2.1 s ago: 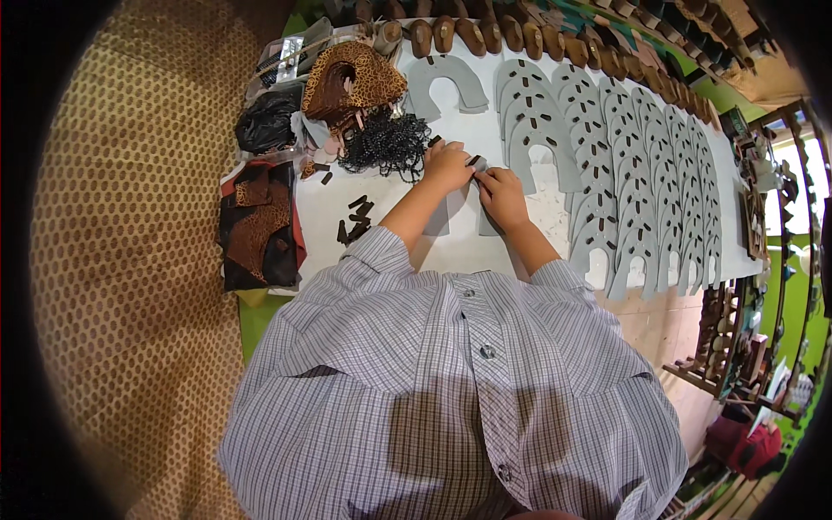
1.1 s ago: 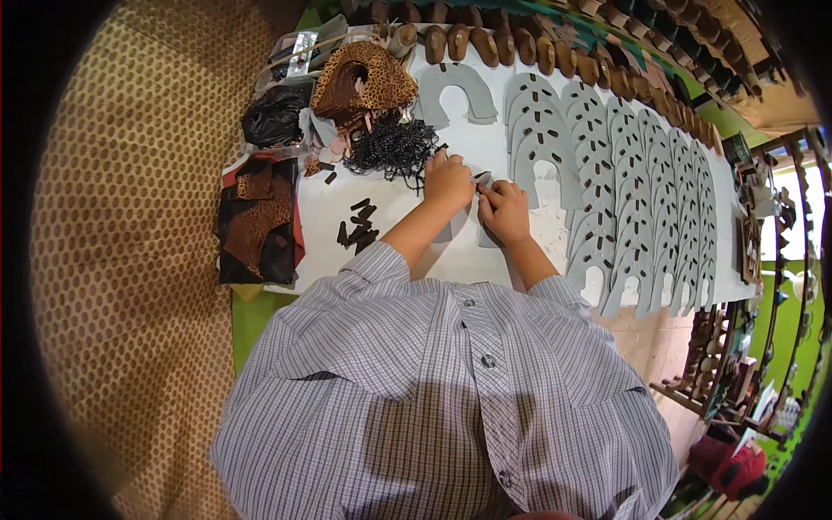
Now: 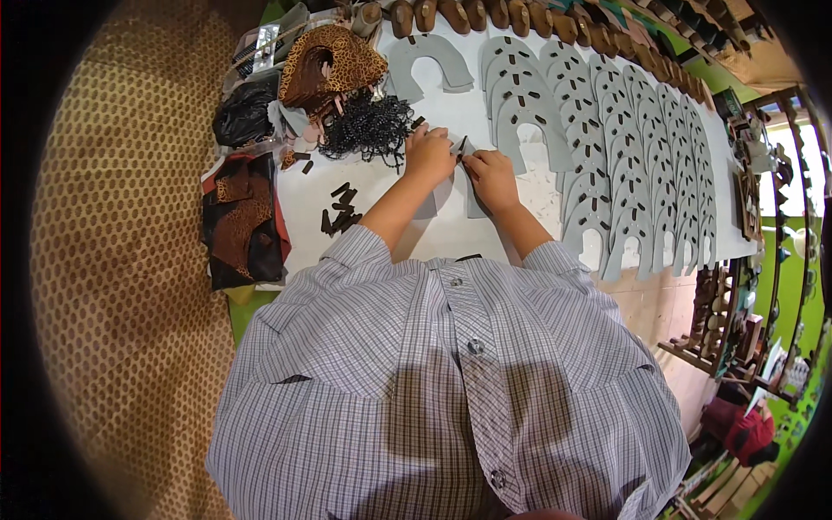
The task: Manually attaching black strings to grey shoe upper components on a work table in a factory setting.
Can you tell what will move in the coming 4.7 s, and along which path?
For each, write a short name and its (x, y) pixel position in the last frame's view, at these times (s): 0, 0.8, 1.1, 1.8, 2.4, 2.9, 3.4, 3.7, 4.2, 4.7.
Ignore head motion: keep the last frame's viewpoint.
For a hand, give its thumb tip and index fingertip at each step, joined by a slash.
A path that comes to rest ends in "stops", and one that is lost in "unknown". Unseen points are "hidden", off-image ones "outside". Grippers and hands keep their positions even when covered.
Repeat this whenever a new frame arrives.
grey U-shaped shoe upper: (463, 151) (464, 154) (458, 149) (458, 150) (460, 151) (460, 155) (454, 150) (455, 156) (452, 154) (444, 156)
left hand: (452, 159)/(444, 141) (453, 160)/(448, 152) (449, 161)/(440, 149) (452, 157)/(447, 147) (452, 158)/(446, 147) (454, 162)/(446, 152) (458, 154)/(448, 154) (453, 155)/(443, 157) (444, 153)/(439, 151) (433, 145)/(431, 144)

